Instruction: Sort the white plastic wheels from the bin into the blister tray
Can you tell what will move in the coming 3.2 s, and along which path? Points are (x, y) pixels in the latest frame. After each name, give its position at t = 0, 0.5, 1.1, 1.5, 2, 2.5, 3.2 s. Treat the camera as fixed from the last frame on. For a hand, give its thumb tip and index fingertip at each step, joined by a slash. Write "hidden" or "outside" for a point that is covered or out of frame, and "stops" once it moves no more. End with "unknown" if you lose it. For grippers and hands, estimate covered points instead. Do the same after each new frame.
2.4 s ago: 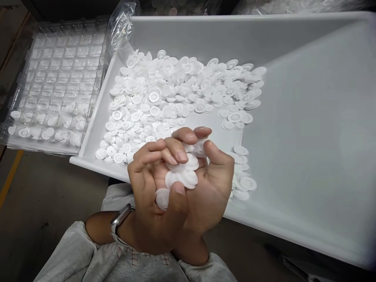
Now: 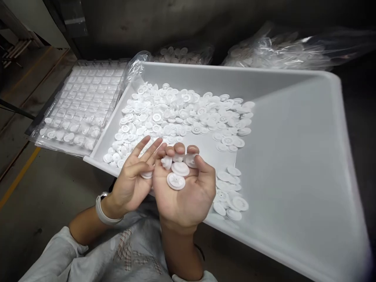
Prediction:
handful of white plastic wheels: (178, 171) (176, 174) (167, 174) (176, 176) (180, 191) (183, 202) (192, 195)
small bunch of white plastic wheels: (147, 174) (150, 176) (155, 178) (158, 180) (156, 175) (149, 173) (149, 167)
left hand: (157, 167)/(152, 138) (165, 162)/(168, 151) (160, 153)/(165, 156) (160, 155)/(166, 154) (154, 152)/(165, 143) (161, 160)/(160, 145) (156, 159)/(161, 145)
right hand: (199, 154)/(195, 155) (193, 155)/(189, 156) (186, 156)/(174, 153) (168, 172)/(158, 168) (170, 182)/(164, 176) (161, 187)/(156, 177) (164, 180)/(162, 177)

